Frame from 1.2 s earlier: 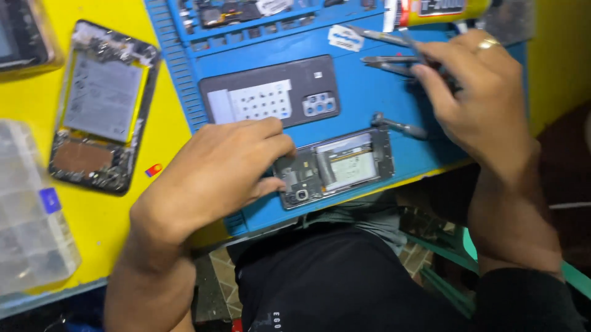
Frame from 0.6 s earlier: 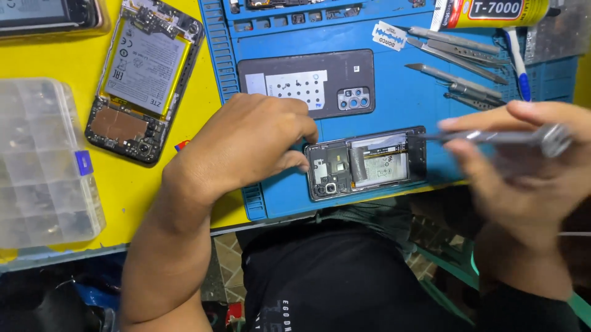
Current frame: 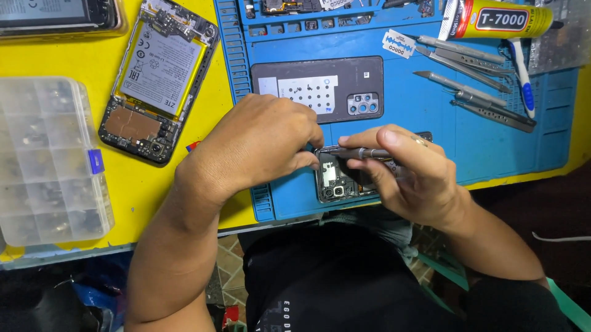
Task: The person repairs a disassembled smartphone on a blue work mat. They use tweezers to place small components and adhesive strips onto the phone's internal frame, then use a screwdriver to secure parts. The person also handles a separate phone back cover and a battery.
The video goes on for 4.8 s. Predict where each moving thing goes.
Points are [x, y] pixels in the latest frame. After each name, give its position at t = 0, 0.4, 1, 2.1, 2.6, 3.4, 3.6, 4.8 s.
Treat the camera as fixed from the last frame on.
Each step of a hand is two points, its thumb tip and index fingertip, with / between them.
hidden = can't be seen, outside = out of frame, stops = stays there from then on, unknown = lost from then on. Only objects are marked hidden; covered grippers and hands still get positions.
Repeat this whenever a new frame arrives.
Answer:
slim gray precision screwdriver: [358, 153] [348, 161] [343, 171] hidden [361, 177] [374, 194] [376, 195] hidden
clear plastic compartment box with blue latch: [48, 160] [48, 160] [48, 160] [48, 160] [48, 160] [48, 160] [48, 160] [33, 186]
left hand: [316, 162]/[311, 147] [315, 160]/[312, 148] [312, 156]/[311, 152] [313, 163]/[310, 155] [223, 50]/[216, 41] outside unknown
right hand: [364, 162]/[384, 136] [331, 181]/[339, 168] [345, 165]/[326, 175] [351, 159]/[330, 175] [344, 185]/[341, 158] [341, 201]/[348, 177] [342, 200]/[352, 178] [351, 193]/[329, 202]

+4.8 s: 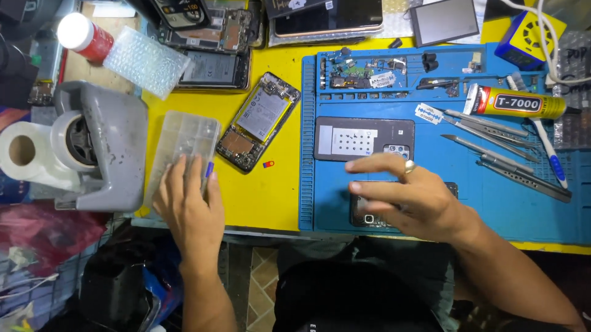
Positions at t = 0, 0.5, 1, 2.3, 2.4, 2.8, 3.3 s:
slim gray precision screwdriver: hidden hidden [375, 183] [381, 196] [381, 196] [380, 199] hidden
clear plastic compartment box with blue latch: [182, 162] [192, 140] stops
left hand: [212, 172]/[199, 157] [327, 180]/[328, 176] [352, 188]/[344, 182] [356, 175]/[355, 178] [352, 166]/[352, 164] [347, 134]/[339, 132] [352, 139]/[350, 134]
right hand: [367, 197]/[348, 191] [378, 196]/[360, 191] [380, 201]/[373, 192] [399, 203]/[398, 193] [398, 203]/[396, 194] [382, 210]/[383, 198] [376, 200]/[358, 193]

